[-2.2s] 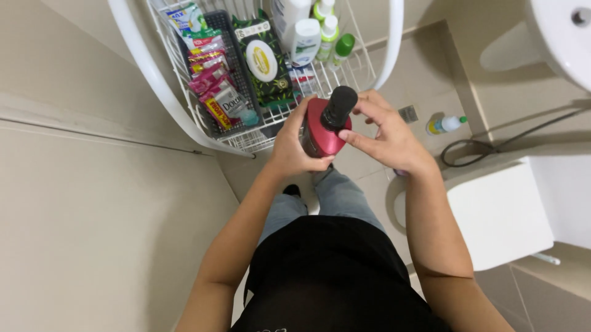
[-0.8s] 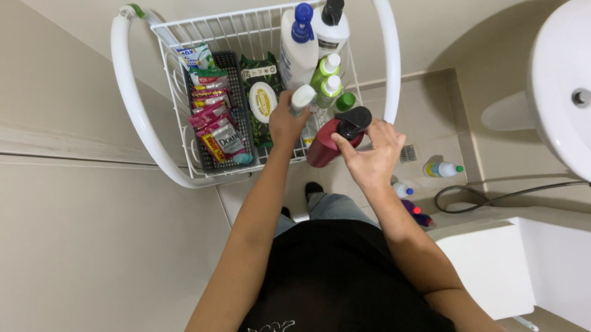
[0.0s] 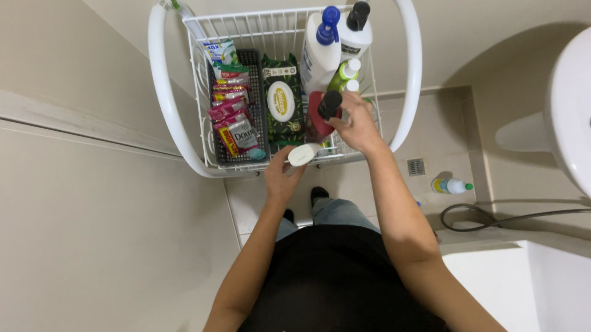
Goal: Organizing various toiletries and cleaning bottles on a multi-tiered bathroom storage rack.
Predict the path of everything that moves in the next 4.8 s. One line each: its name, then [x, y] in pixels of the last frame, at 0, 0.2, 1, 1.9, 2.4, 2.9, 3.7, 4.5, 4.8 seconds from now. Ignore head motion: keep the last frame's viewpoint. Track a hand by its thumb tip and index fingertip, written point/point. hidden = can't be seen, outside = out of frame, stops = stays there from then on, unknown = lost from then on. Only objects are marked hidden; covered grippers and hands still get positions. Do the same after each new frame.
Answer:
red pump bottle: [321, 114] [321, 115] [330, 108] [324, 96] stops
small white shampoo bottle: [299, 158] [306, 159] [310, 158] [311, 160] [327, 139] [331, 128] [331, 121] stops
left hand: [304, 163]/[293, 147] [309, 164]/[300, 147] [309, 166]/[302, 149] [309, 167]/[302, 149] [329, 148]/[320, 129] [329, 135]/[322, 117] [312, 162]/[309, 155] [284, 230]/[289, 214] [314, 245]/[299, 248]
right hand: [330, 122]/[327, 105] [328, 120]/[326, 95] [328, 123]/[340, 89] [331, 116]/[337, 94] [347, 120]/[355, 100] [337, 135]/[344, 117] [328, 159]/[334, 147] [329, 239]/[329, 219] [336, 255]/[341, 267]

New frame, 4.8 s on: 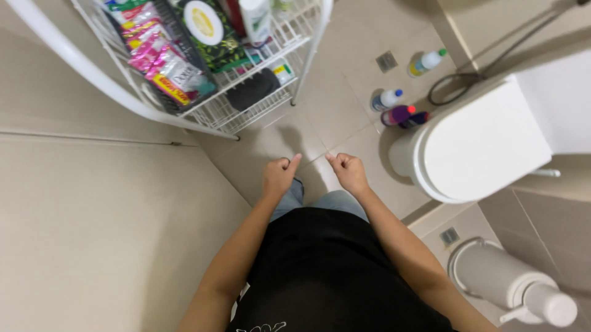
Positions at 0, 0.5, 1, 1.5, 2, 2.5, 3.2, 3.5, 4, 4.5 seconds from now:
white bottle with blue cap: [386, 100] [386, 100] [386, 100] [386, 100] [386, 100] [386, 100] [387, 95] [384, 100] [371, 125] [336, 152]
left hand: [301, 160]/[289, 170] [368, 202]/[363, 198] [373, 197]/[371, 196] [387, 131]/[384, 130] [391, 106]/[387, 98] [390, 99]/[387, 97] [379, 107]/[378, 106] [376, 107]/[374, 107] [372, 131]/[371, 117] [345, 162]/[342, 147]
right hand: [327, 160]/[336, 169] [398, 220]/[393, 226] [386, 222]/[385, 223] [407, 148]/[408, 148] [405, 113]/[411, 105] [396, 98]/[403, 91] [394, 97]/[397, 89] [391, 105]/[396, 98] [380, 129]/[383, 119] [343, 158]/[345, 148]

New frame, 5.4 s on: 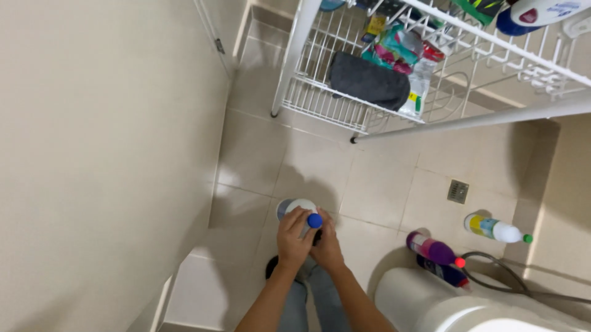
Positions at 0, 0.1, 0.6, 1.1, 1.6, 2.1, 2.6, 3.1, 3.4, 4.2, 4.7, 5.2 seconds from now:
white bottle with blue cap: [298, 213] [305, 200] [343, 147] [358, 135] [365, 160] [370, 211] [372, 207] [373, 177] [357, 151] [355, 122] [354, 124] [355, 117]
left hand: [316, 226]/[311, 212] [320, 215]/[313, 201] [357, 159]/[349, 143] [370, 148]/[368, 132] [379, 172]/[376, 157] [387, 215]/[383, 199] [383, 214]/[377, 198] [385, 177]/[378, 161] [366, 151]/[362, 138] [364, 120]/[360, 105] [358, 139]/[360, 128] [356, 108]/[353, 99]
right hand: [303, 237]/[319, 208] [312, 216]/[323, 195] [352, 152]/[357, 141] [360, 140]/[371, 131] [368, 164]/[378, 155] [368, 211]/[385, 200] [348, 214]/[384, 201] [351, 189]/[387, 169] [343, 158]/[371, 137] [343, 130]/[370, 115] [352, 127]/[369, 118] [343, 121]/[364, 108]

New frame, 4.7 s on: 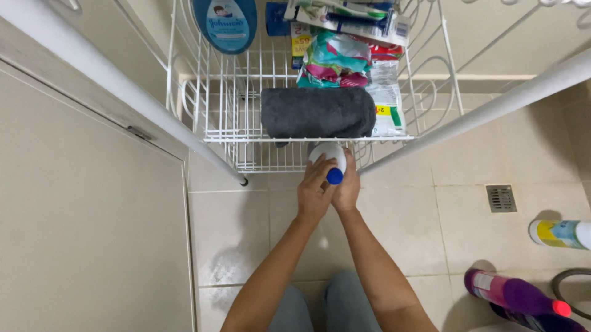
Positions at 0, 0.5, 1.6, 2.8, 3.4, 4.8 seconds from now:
white bottle with blue cap: [327, 160] [330, 150] [353, 143] stops
purple bottle with red cap: [513, 293] [513, 293] [513, 293] [517, 277] [423, 221] [318, 143]
left hand: [339, 177]/[335, 164] [327, 140]/[320, 131] [369, 212]/[366, 200] [492, 282]/[497, 269] [429, 243]/[427, 215] [321, 152]/[316, 135]
right hand: [327, 164]/[345, 146] [318, 160]/[337, 136] [387, 215]/[390, 210] [532, 278]/[551, 284] [435, 227]/[450, 220] [315, 149]/[326, 135]

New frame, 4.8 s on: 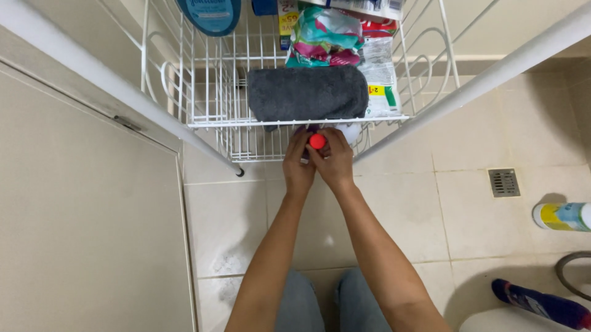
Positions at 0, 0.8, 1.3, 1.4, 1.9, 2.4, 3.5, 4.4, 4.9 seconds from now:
dark blue toilet cleaner bottle: [540, 304] [540, 304] [540, 304] [540, 304] [540, 304] [540, 304] [519, 285] [346, 223] [279, 188]
left hand: [315, 150]/[309, 131] [326, 144]/[301, 121] [341, 199]/[323, 177] [356, 210]/[341, 188] [484, 268]/[483, 241] [565, 315]/[569, 292] [519, 290]/[535, 272] [355, 242]/[348, 211] [278, 210]/[269, 183]
right hand: [308, 146]/[319, 130] [305, 142]/[319, 121] [346, 197]/[359, 178] [365, 212]/[378, 195] [496, 272]/[515, 268] [563, 319]/outside [549, 281]/[577, 295] [354, 244]/[367, 214] [287, 206]/[289, 175]

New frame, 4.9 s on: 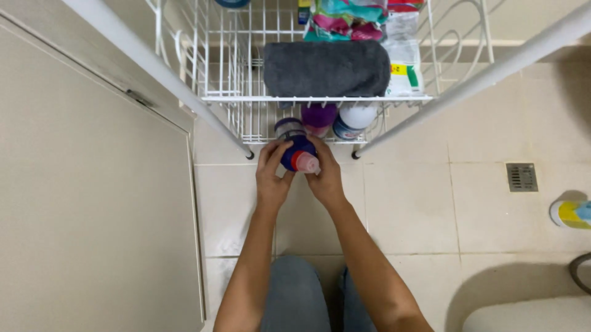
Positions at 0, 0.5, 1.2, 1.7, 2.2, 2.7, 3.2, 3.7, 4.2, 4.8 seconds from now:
dark blue toilet cleaner bottle: [297, 150] [286, 124] [288, 116] [294, 116] [295, 117] [301, 123] [301, 123] hidden hidden hidden
white bottle with green cap and yellow label: [574, 214] [574, 214] [574, 214] [574, 214] [574, 214] [574, 214] [574, 214] [574, 214] [574, 214] [543, 227]
left hand: [297, 169]/[290, 142] [288, 137]/[274, 111] [294, 127]/[270, 102] [304, 119]/[282, 99] [300, 121]/[280, 102] [310, 158]/[302, 146] [446, 225]/[444, 210] outside outside [585, 238]/outside
right hand: [305, 166]/[309, 135] [295, 138]/[302, 115] [299, 134]/[304, 114] [297, 143]/[308, 118] [288, 145]/[309, 111] [311, 166]/[328, 145] [445, 227]/[449, 224] outside outside [589, 241]/outside

